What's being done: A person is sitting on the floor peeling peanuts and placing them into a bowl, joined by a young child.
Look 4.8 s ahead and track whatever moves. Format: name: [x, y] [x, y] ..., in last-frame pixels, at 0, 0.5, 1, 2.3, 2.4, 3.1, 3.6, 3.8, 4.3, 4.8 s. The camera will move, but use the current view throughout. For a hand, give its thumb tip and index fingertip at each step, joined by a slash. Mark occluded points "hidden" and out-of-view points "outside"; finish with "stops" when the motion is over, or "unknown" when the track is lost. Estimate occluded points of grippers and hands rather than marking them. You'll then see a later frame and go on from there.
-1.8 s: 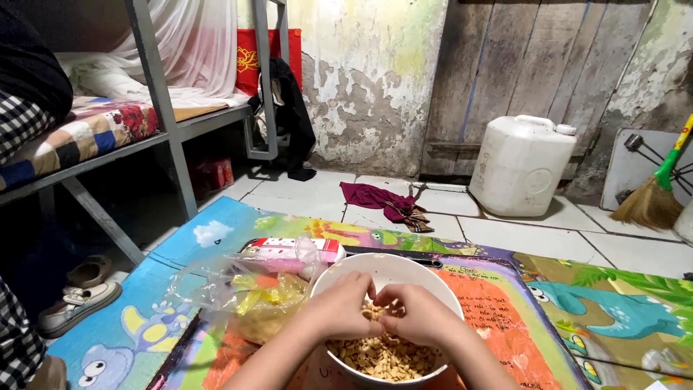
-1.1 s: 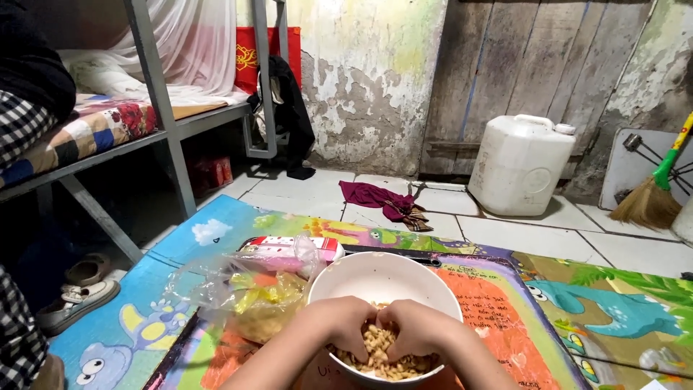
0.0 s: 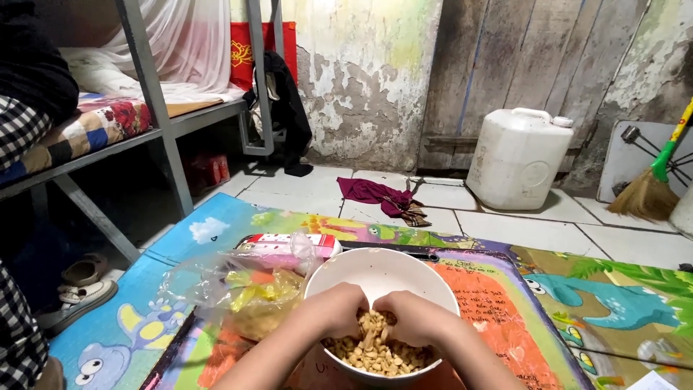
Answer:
left hand: [350, 337]/[361, 318] [364, 325]/[358, 304] [358, 363]/[355, 333] [358, 337]/[362, 316] [360, 336]/[362, 315] [359, 351]/[361, 328] [361, 326]/[361, 316] [365, 366]/[365, 318] [354, 333]/[366, 313] [370, 371]/[368, 318]
right hand: [399, 335]/[380, 328] [380, 314]/[375, 307] [387, 363]/[379, 327] [385, 338]/[378, 323] [389, 336]/[377, 321] [388, 359]/[383, 328] [380, 331]/[382, 319] [382, 366]/[380, 307] [392, 335]/[381, 322] [373, 349]/[384, 317]

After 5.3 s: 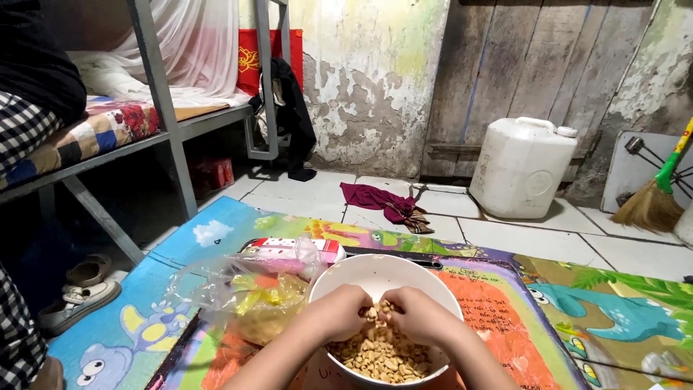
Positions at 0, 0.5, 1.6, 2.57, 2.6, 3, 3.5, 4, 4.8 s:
left hand: [364, 328]/[367, 320] [370, 378]/[371, 318] [361, 364]/[367, 336] [341, 342]/[366, 317] [341, 341]/[364, 321] [348, 322]/[364, 318] [354, 357]/[363, 334] [349, 319]/[362, 319] [347, 323]/[366, 316]
right hand: [385, 316]/[383, 323] [383, 379]/[375, 328] [396, 358]/[384, 332] [418, 344]/[381, 325] [416, 346]/[381, 324] [390, 323]/[381, 318] [395, 352]/[382, 333] [398, 308]/[377, 314] [404, 328]/[379, 316]

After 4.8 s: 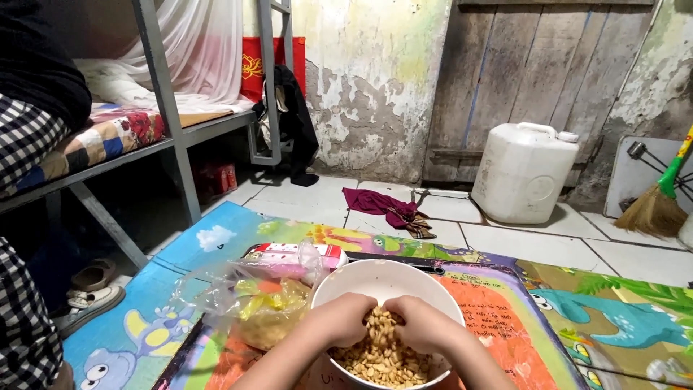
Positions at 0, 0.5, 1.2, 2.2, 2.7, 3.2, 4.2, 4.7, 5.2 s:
left hand: [351, 327]/[370, 320] [349, 361]/[371, 329] [352, 328]/[372, 328] [355, 323]/[374, 319] [361, 360]/[370, 335] [367, 315]/[377, 307] [353, 329]/[379, 309] [349, 338]/[367, 330] [373, 355]/[381, 311]
right hand: [408, 332]/[383, 320] [408, 365]/[383, 332] [407, 327]/[381, 330] [409, 323]/[379, 323] [402, 345]/[388, 335] [387, 311]/[379, 309] [403, 339]/[385, 328] [403, 344]/[392, 338] [383, 347]/[382, 311]

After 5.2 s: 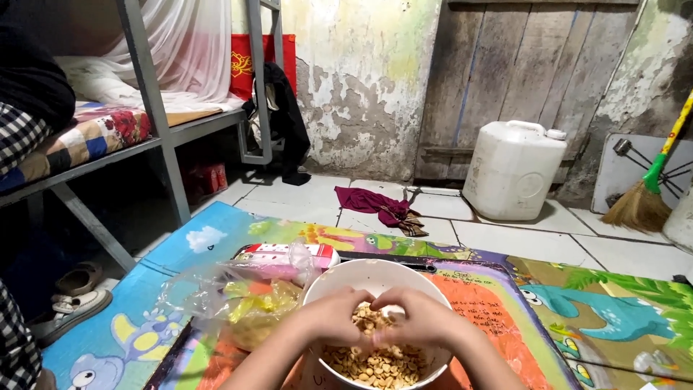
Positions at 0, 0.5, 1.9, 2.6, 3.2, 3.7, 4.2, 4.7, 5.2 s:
shelled peanuts: [370, 330] [373, 338] [374, 343] stops
left hand: [366, 353]/[373, 308] [351, 337]/[366, 324] [346, 319]/[364, 303] [366, 337]/[370, 297] [346, 324]/[365, 316] [347, 361]/[366, 328] [370, 360]/[373, 326] [343, 331]/[365, 325] [366, 297]/[371, 299]
right hand: [376, 345]/[374, 309] [396, 331]/[379, 324] [396, 322]/[378, 307] [385, 314]/[377, 306] [395, 326]/[379, 327] [416, 346]/[380, 332] [372, 361]/[370, 327] [394, 327]/[384, 327] [380, 297]/[370, 299]

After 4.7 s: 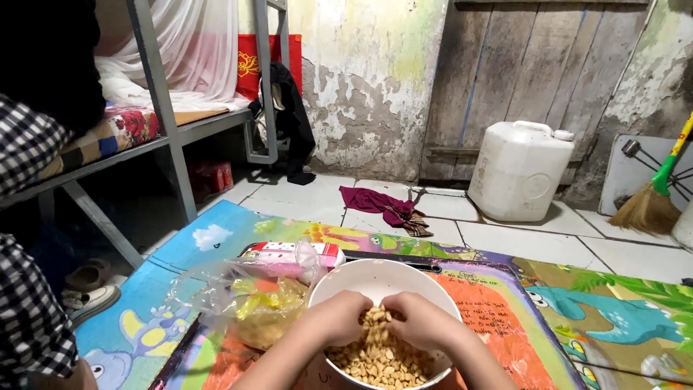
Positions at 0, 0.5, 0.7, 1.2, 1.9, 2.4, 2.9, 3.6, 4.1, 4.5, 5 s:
shelled peanuts: [376, 340] [377, 345] [377, 347] [376, 346] [377, 343] [376, 349] [375, 349] [375, 344] [387, 354] [384, 352] [378, 353]
left hand: [347, 331]/[369, 325] [370, 297]/[375, 299] [372, 290]/[373, 305] [360, 383]/[366, 331] [354, 312]/[373, 300] [353, 363]/[366, 339] [352, 319]/[368, 318] [350, 331]/[360, 333] [372, 387]/[380, 313] [364, 365]/[374, 333] [353, 342]/[379, 303]
right hand: [398, 327]/[387, 327] [384, 297]/[374, 299] [385, 293]/[383, 305] [390, 379]/[377, 340] [385, 305]/[377, 306] [400, 366]/[381, 348] [404, 323]/[371, 319] [393, 340]/[389, 340] [377, 340]/[386, 326] [402, 359]/[400, 347] [405, 361]/[392, 322]

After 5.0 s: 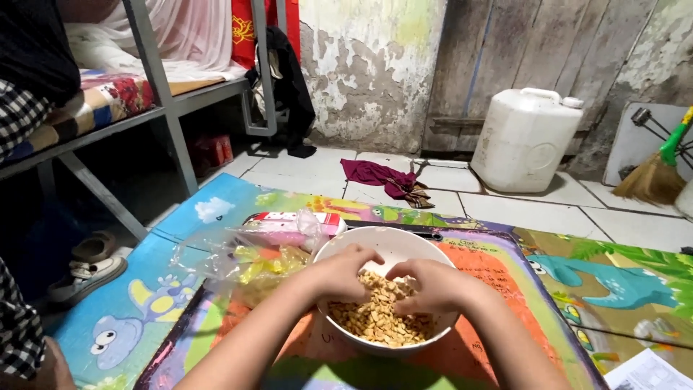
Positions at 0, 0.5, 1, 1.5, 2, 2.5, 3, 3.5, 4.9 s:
left hand: [355, 296]/[380, 262] [359, 317]/[372, 292] [380, 289]/[375, 268] [366, 336]/[369, 291] [350, 285]/[372, 279] [368, 296]/[371, 292] [373, 299]/[373, 284] [358, 308]/[364, 293] [365, 346]/[372, 291]
right hand: [405, 314]/[393, 280] [402, 333]/[389, 298] [391, 275]/[380, 278] [398, 339]/[379, 290] [411, 280]/[386, 280] [395, 295]/[385, 289] [381, 280]/[391, 281] [401, 307]/[386, 293] [387, 343]/[369, 298]

